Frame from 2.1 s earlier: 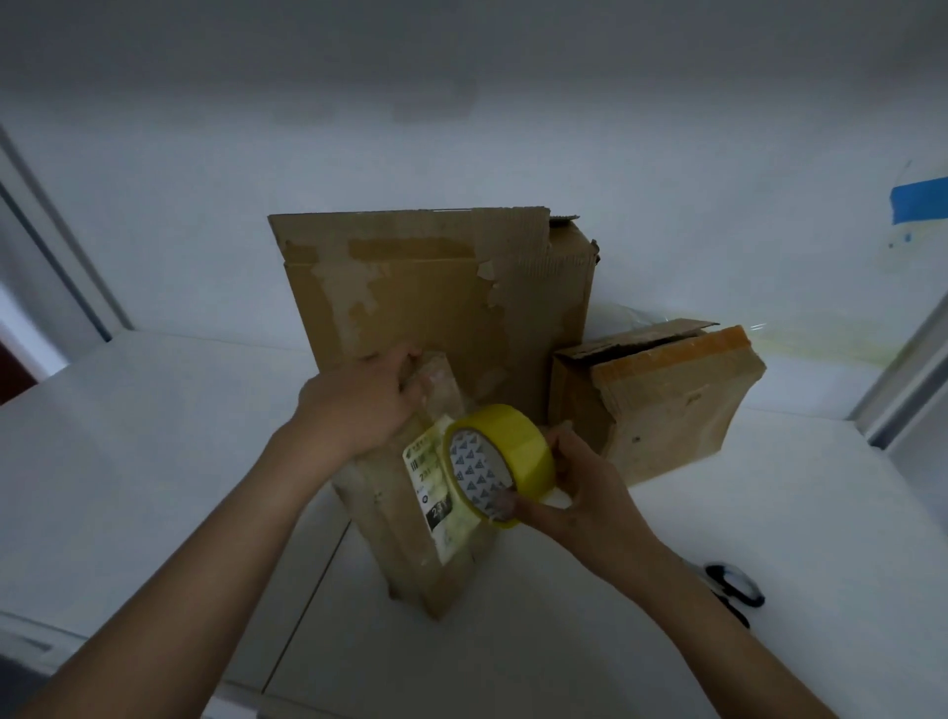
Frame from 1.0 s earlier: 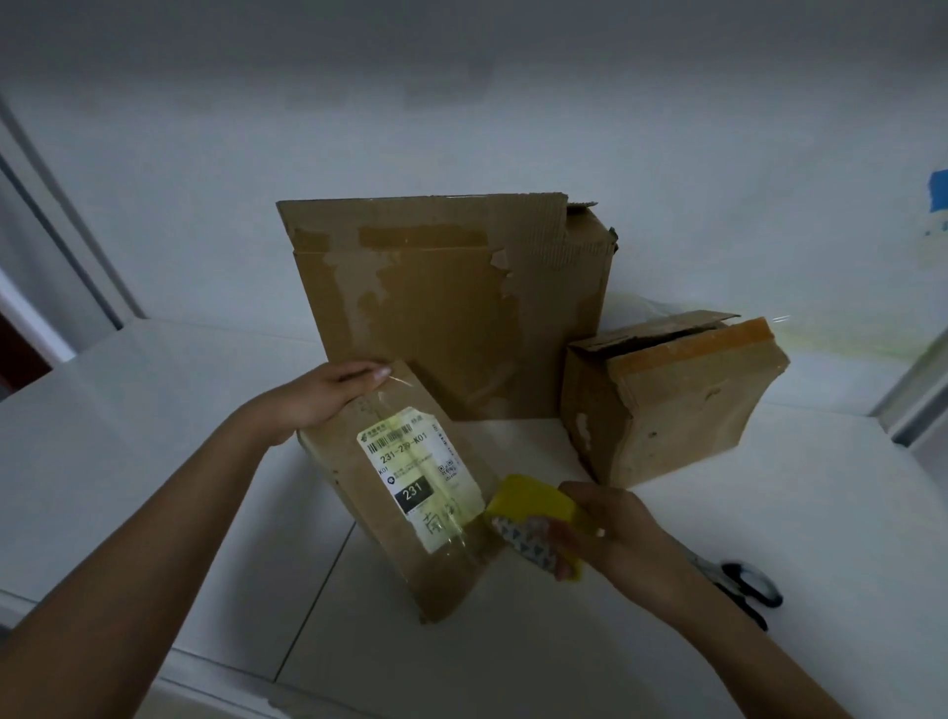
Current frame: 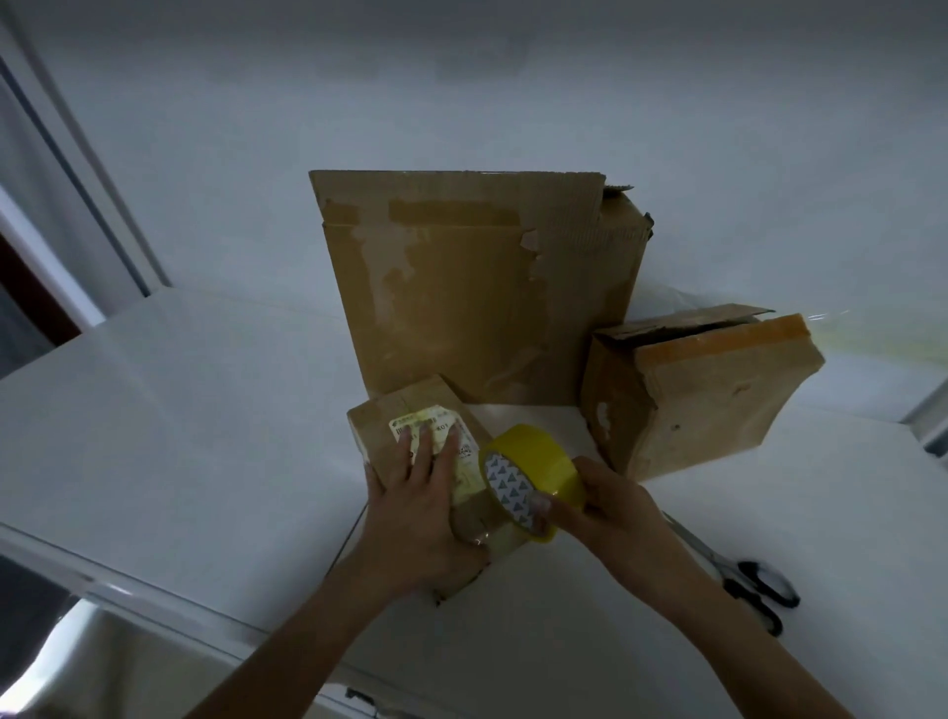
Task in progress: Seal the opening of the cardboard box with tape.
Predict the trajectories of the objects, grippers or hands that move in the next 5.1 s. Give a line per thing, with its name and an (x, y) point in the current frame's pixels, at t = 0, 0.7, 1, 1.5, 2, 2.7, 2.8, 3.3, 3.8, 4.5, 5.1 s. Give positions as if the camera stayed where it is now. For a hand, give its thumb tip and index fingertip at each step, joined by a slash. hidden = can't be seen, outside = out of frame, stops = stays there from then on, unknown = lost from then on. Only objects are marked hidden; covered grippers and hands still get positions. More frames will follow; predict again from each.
small cardboard box with shipping label: (441, 482) (453, 483) (453, 483) (453, 481) (453, 478) (458, 456) (460, 453) (476, 437) (475, 421) (471, 390) (475, 382)
yellow tape roll: (530, 482) (602, 618) (605, 618) (595, 621) (588, 615) (555, 550) (562, 546) (568, 583) (569, 561) (538, 494) (537, 467)
left hand: (498, 545)/(448, 420) (501, 542)/(466, 425) (503, 540)/(470, 428) (503, 538)/(467, 428) (500, 544)/(446, 475) (442, 449)/(417, 422) (446, 434)/(417, 415) (455, 393)/(424, 393) (458, 350)/(434, 369) (518, 398)/(510, 416) (543, 421)/(540, 400)
right hand: (528, 495)/(553, 501) (537, 545)/(605, 588) (555, 550)/(603, 597) (544, 552)/(581, 579) (529, 545)/(538, 500) (527, 514)/(536, 438) (538, 508)/(555, 433) (544, 507)/(531, 500) (555, 478)/(529, 459) (524, 412)/(513, 398) (612, 444)/(605, 440)

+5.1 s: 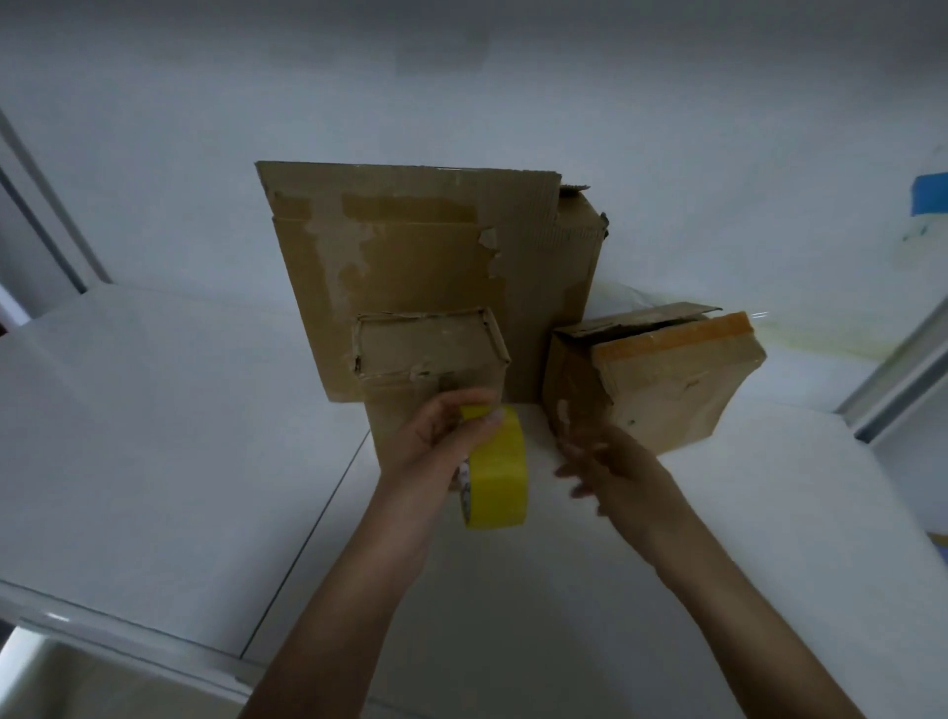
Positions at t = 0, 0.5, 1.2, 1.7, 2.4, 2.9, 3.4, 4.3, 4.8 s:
small cardboard box with shipping label: (430, 383) (441, 389) (428, 389) (414, 380) (415, 374) (415, 374) (415, 374) (415, 374) (398, 404)
yellow tape roll: (493, 467) (493, 464) (491, 472) (490, 470) (476, 460) (470, 475) (481, 456) (420, 485) (386, 511)
black-handled scissors: (689, 571) (688, 568) (618, 403) (551, 367) (548, 365) (550, 371) (598, 424) (587, 541) (591, 552)
left hand: (498, 421)/(497, 400) (496, 411)/(493, 391) (503, 421)/(496, 402) (499, 417)/(496, 399) (483, 406)/(490, 392) (496, 431)/(500, 403) (516, 429)/(513, 406) (421, 447)/(418, 425) (379, 463)/(393, 453)
right hand: (568, 441)/(562, 438) (706, 587)/(724, 578) (622, 437)/(644, 378) (571, 380)/(585, 333) (571, 359)/(570, 344) (584, 371)/(580, 341) (610, 453)/(615, 431) (575, 516)/(588, 503) (456, 439)/(474, 369)

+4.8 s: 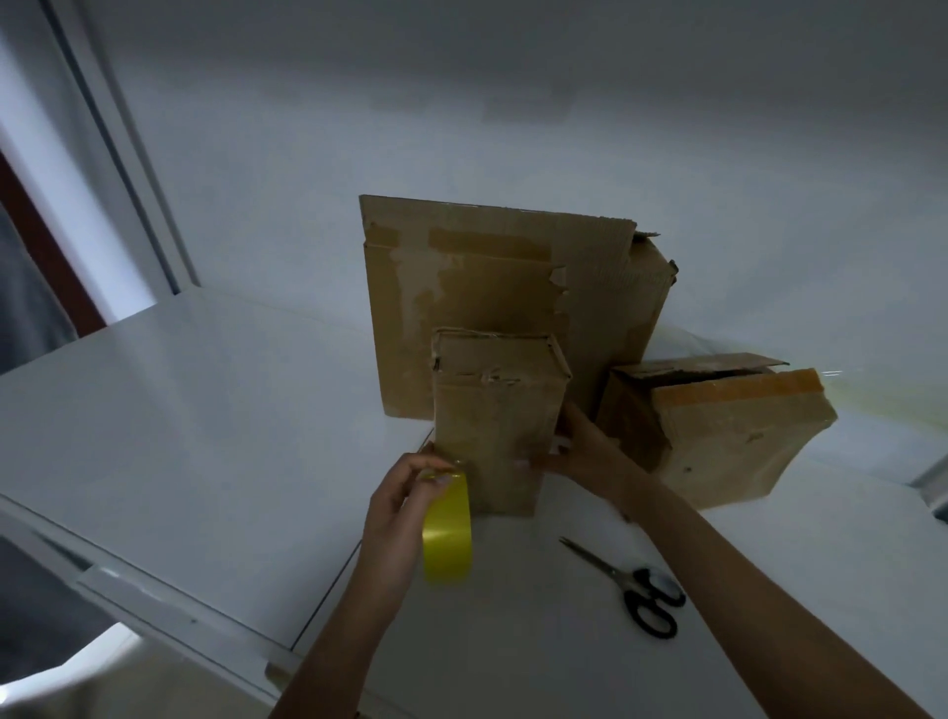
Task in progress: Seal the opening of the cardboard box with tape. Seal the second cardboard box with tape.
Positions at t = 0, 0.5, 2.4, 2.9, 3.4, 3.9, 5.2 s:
small cardboard box with shipping label: (493, 426) (510, 458) (941, 639) (936, 603) (918, 517) (914, 524) (914, 524)
yellow tape roll: (446, 526) (398, 530) (725, 595) (750, 579) (713, 588) (719, 675) outside
left hand: (444, 479)/(457, 472) (420, 477)/(431, 472) (765, 546)/(764, 553) (767, 514)/(796, 539) (727, 519)/(718, 525) (709, 600)/(717, 602) outside
right hand: (513, 466)/(533, 399) (532, 410)/(535, 416) outside (850, 580)/outside (858, 502)/(946, 485) (784, 534)/(774, 530) outside

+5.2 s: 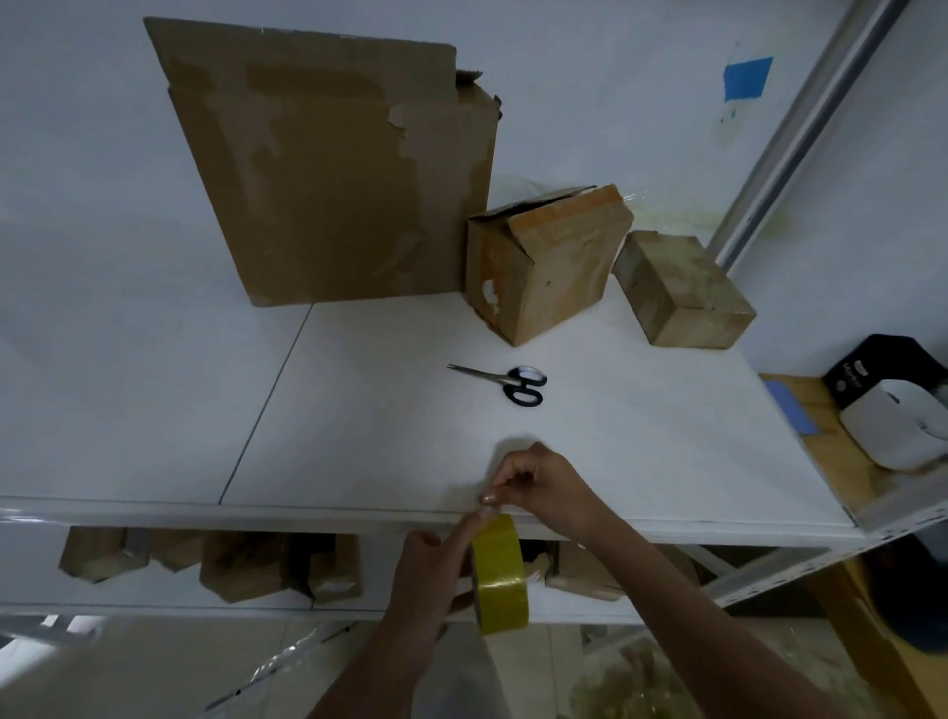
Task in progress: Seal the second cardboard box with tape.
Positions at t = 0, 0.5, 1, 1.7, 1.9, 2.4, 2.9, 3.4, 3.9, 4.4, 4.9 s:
yellow tape roll: (499, 574) (486, 565) (484, 582) (484, 551) stops
black-handled scissors: (510, 381) (510, 381) (510, 381) (510, 381) (509, 377) (628, 392) (644, 390) (647, 395) (659, 407) (672, 397) (672, 397)
medium cardboard box with orange tape strip: (545, 262) (545, 262) (545, 262) (545, 262) (545, 262) (544, 264) (540, 265) (520, 320) (471, 376) (479, 371) (479, 372)
left hand: (500, 503)/(470, 540) (495, 502)/(481, 533) (471, 491)/(467, 552) (403, 449)/(387, 510) (414, 388)/(409, 421) (527, 285)/(478, 234) (550, 296)/(486, 218) (510, 361)/(452, 253) (406, 419)/(377, 300) (414, 346)/(389, 340) (402, 363)/(378, 369)
right hand: (482, 495)/(491, 493) (482, 494)/(490, 494) (480, 485)/(487, 475) (515, 452)/(492, 416) (516, 406)/(522, 364) (621, 414)/(648, 418) (640, 410)/(660, 408) (644, 412)/(663, 408) (641, 429)/(688, 433) (575, 323)/(592, 289) (556, 348)/(567, 327)

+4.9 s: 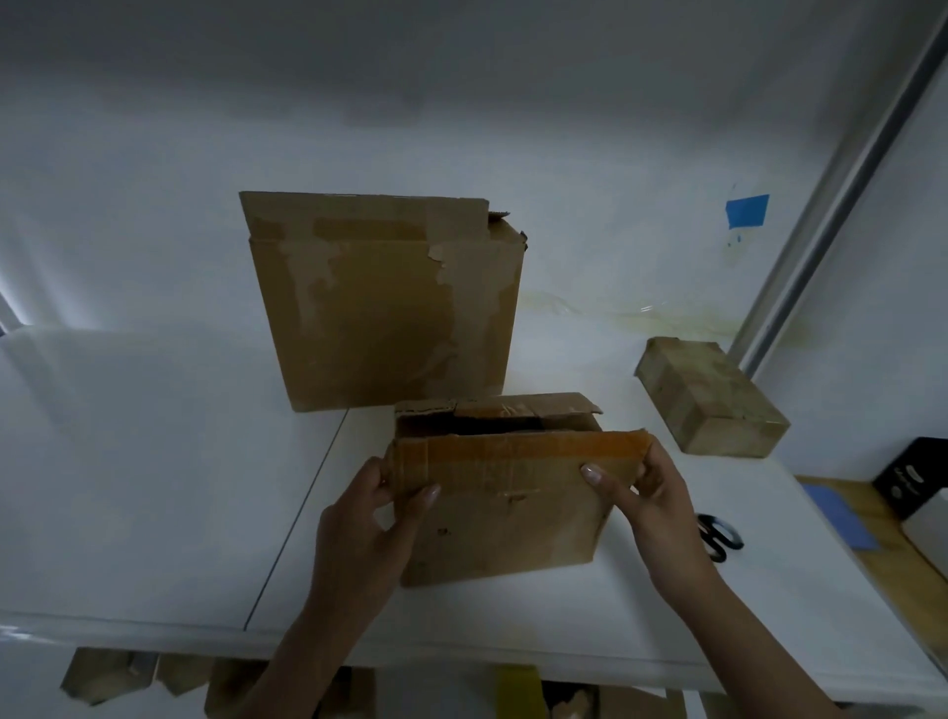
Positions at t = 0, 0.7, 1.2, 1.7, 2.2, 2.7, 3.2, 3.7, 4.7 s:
yellow tape roll: (518, 694) (518, 694) (518, 694) (518, 694) (518, 694) (518, 694) (518, 694) (518, 694) outside
medium cardboard box with orange tape strip: (511, 489) (512, 484) (516, 497) (519, 485) (540, 472) (534, 469) (518, 490) (516, 472) (516, 472)
left hand: (439, 488)/(416, 492) (443, 406)/(413, 345) (424, 438)/(436, 420) (466, 478)/(441, 450) (564, 526)/(532, 464) (554, 517)/(543, 461) (568, 507)/(512, 438) (537, 508)/(540, 489) (498, 668)/(500, 616)
right hand: (589, 471)/(599, 448) (590, 467)/(596, 440) (590, 448)/(631, 420) (473, 454)/(568, 424) (539, 444)/(547, 426) (547, 434)/(555, 441) (553, 429)/(572, 451) (568, 548)/(582, 564) (518, 659)/(499, 684)

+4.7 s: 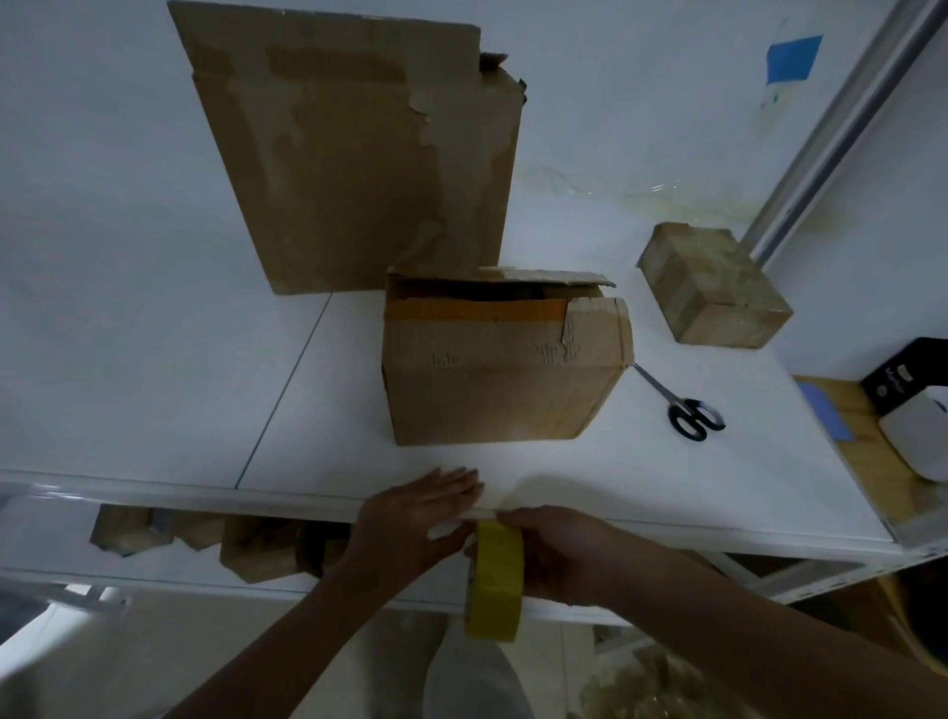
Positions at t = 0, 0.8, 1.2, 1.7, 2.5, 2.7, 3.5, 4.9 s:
yellow tape roll: (495, 580) (517, 542) (560, 465) (624, 484) (689, 488) (704, 485) (633, 488) (649, 536)
left hand: (477, 524)/(481, 482) (481, 489)/(473, 483) (497, 434)/(464, 475) (566, 322)/(548, 325) (607, 328)/(595, 282) (603, 374)/(595, 384) (627, 379)/(603, 369) (611, 343)/(593, 356)
right hand: (496, 516)/(477, 536) (523, 495)/(518, 509) (545, 419)/(542, 433) (587, 433)/(581, 451) (662, 429)/(663, 437) (689, 422)/(687, 427) (605, 407)/(604, 428) (588, 448)/(589, 474)

